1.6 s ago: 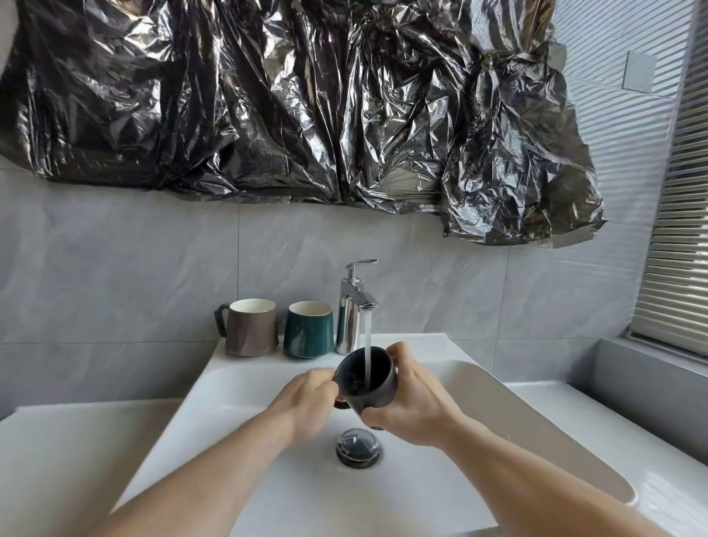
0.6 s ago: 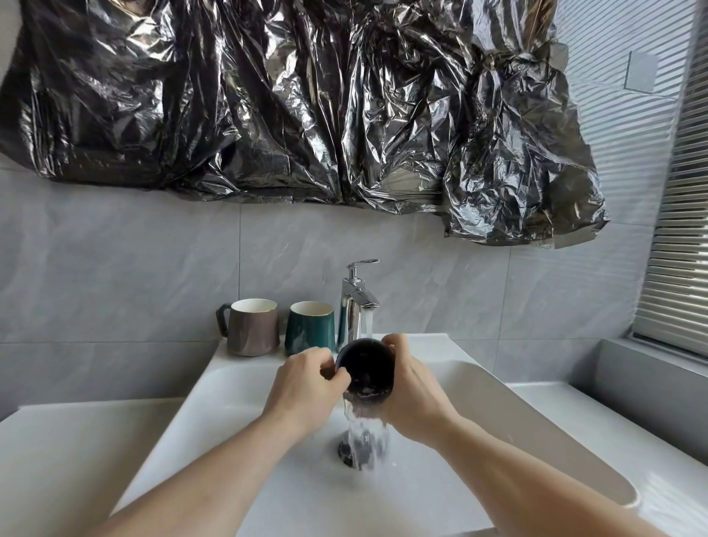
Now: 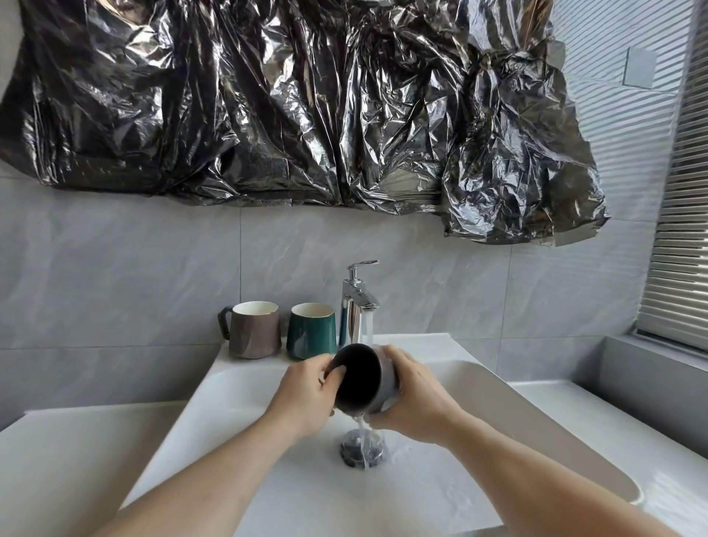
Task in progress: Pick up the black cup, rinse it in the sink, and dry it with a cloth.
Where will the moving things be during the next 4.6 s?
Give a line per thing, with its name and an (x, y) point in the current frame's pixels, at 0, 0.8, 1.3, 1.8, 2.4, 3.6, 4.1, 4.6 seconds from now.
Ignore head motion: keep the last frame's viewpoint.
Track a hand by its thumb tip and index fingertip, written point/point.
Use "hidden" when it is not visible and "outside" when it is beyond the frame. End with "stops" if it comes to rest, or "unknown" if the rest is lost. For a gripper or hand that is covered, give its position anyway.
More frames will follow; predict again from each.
left hand: (339, 365)/(332, 384) (338, 348)/(351, 362) (343, 349)/(353, 369) (350, 350)/(348, 399) (351, 362)/(365, 366) (335, 357)/(354, 403) (331, 374)/(347, 416) (340, 360)/(346, 383)
right hand: (370, 418)/(367, 362) (360, 408)/(373, 348) (366, 365)/(370, 347) (363, 370)/(380, 346) (370, 354)/(375, 375) (359, 376)/(372, 367) (351, 388)/(375, 336) (350, 396)/(382, 363)

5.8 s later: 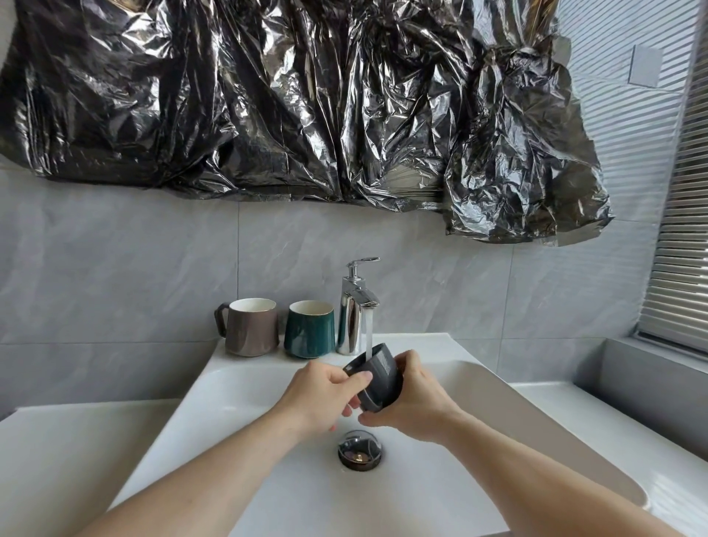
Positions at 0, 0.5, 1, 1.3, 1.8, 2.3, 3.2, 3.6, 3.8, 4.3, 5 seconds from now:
black cup: (375, 379) (375, 384) (375, 391) (364, 391) (363, 402) (356, 403) (365, 417) (365, 424) (372, 428) (377, 430) outside
left hand: (369, 372)/(357, 403) (349, 376)/(348, 394) (342, 392)/(344, 408) (337, 372)/(332, 388) (332, 368)/(327, 387) (327, 364)/(318, 385) (370, 363)/(348, 389) (373, 381)/(352, 398) (380, 395)/(356, 406) (379, 420)/(362, 416) (237, 470)/outside
right hand: (359, 421)/(390, 373) (365, 413)/(390, 368) (367, 422)/(385, 371) (365, 406)/(372, 360) (365, 278)/(375, 242) (374, 289)/(378, 268) (480, 491)/(500, 518) (483, 495)/outside (574, 531)/(533, 536) outside outside

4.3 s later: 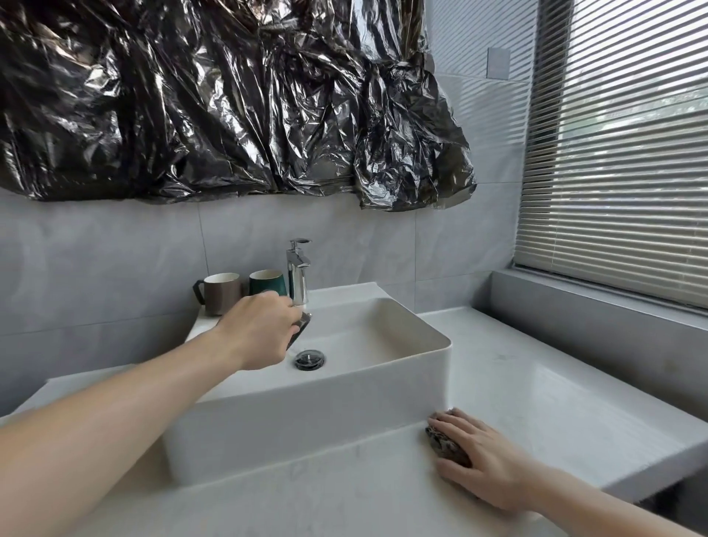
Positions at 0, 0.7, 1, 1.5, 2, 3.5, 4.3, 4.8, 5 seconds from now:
black cup: (300, 327) (256, 378) (251, 419) (239, 468) (241, 479) (211, 489) (216, 495) stops
gray cloth: (447, 443) (342, 400) (246, 430) (207, 466) (238, 479) (173, 511) (191, 522) (204, 505) (193, 492)
left hand: (299, 321)/(292, 323) (226, 336)/(194, 364) (221, 386)/(214, 437) (222, 425)/(224, 477) (202, 454)/(191, 514) (216, 445)/(217, 459) (229, 447)/(244, 436) (227, 441)/(249, 434) (234, 438)/(254, 431)
right hand: (436, 458)/(425, 415) (373, 385)/(342, 375) (266, 416)/(268, 368) (256, 467)/(239, 415) (286, 437)/(264, 414) (235, 494)/(228, 431) (241, 493)/(239, 432) (247, 458)/(244, 409) (247, 449)/(227, 410)

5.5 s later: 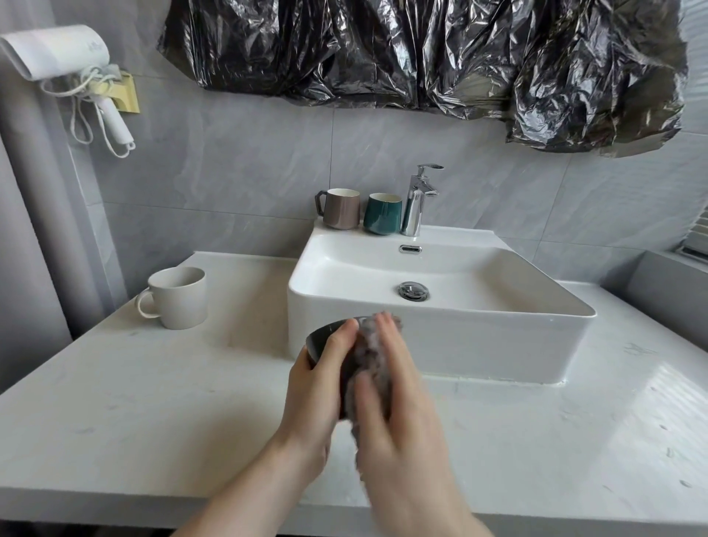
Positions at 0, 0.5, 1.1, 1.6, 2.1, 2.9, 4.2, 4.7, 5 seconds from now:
black cup: (341, 363) (342, 343) (361, 325) (359, 336) (358, 350) (367, 379) (369, 338) (364, 353) (358, 373)
gray cloth: (371, 360) (371, 391) (383, 392) (397, 402) (391, 359) (408, 342) (369, 447) (402, 432) (399, 365)
left hand: (361, 325)/(368, 329) (323, 301)/(375, 324) (350, 278)/(369, 304) (358, 302)/(359, 309) (372, 310)/(361, 316) (373, 335)/(370, 334) (339, 293)/(367, 302) (339, 312)/(359, 314) (362, 322)/(377, 326)
right hand: (362, 377)/(367, 315) (370, 387)/(385, 322) (374, 376)/(368, 353) (400, 372)/(392, 333) (380, 365)/(382, 317) (408, 330)/(398, 301) (381, 388)/(361, 367) (406, 379)/(388, 388) (395, 383)/(389, 322)

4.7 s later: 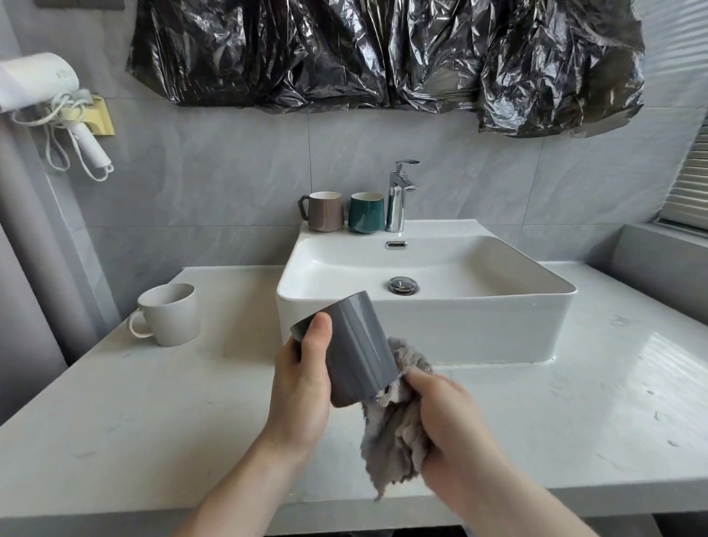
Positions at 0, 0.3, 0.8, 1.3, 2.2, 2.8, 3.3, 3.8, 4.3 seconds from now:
black cup: (352, 349) (348, 369) (356, 373) (364, 375) (337, 362) (337, 360) (343, 338) (366, 348) (351, 359)
gray cloth: (395, 421) (385, 357) (404, 370) (399, 407) (378, 407) (380, 406) (375, 365) (394, 434) (419, 410)
left hand: (323, 312)/(345, 312) (347, 319)/(364, 322) (335, 330)/(357, 325) (352, 333)/(365, 328) (328, 332)/(340, 326) (330, 324)/(341, 322) (312, 306)/(382, 321) (365, 323)/(364, 322) (381, 363)/(345, 323)
right hand: (395, 370)/(378, 380) (384, 375)/(372, 317) (398, 360)/(374, 349) (404, 354)/(379, 344) (377, 380)/(358, 392) (380, 382)/(368, 404) (362, 386)/(402, 316) (407, 375)/(369, 374) (417, 371)/(395, 358)

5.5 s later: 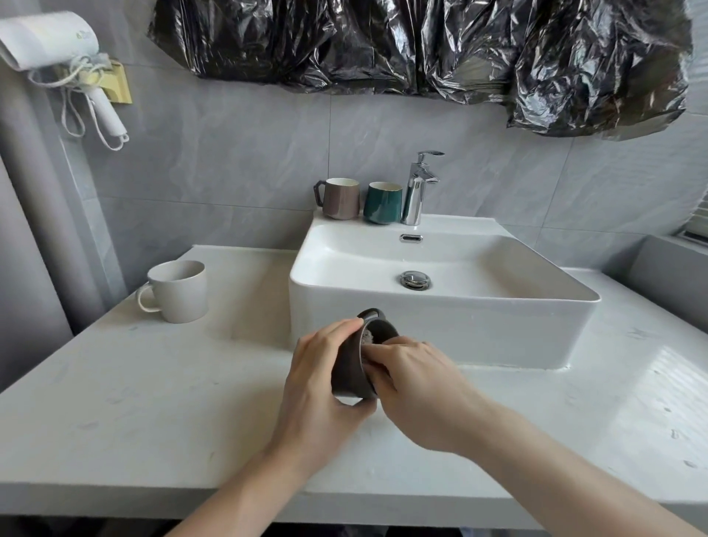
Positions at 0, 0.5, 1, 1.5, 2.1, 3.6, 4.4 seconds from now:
black cup: (360, 359) (357, 356) (357, 356) (356, 359) (344, 350) (337, 348) (325, 342)
gray cloth: (368, 340) (385, 400) (377, 402) (404, 422) (385, 349) (362, 347) (372, 355)
left hand: (369, 392)/(357, 322) (373, 389)/(354, 319) (379, 398)/(357, 321) (367, 400)/(358, 324) (368, 383)/(341, 313) (370, 380)/(354, 320) (331, 336)/(332, 329)
right hand: (373, 365)/(378, 386) (378, 363)/(382, 391) (368, 368)/(383, 394) (384, 356)/(379, 371) (388, 372)/(366, 355) (377, 354)/(350, 343) (379, 381)/(361, 338)

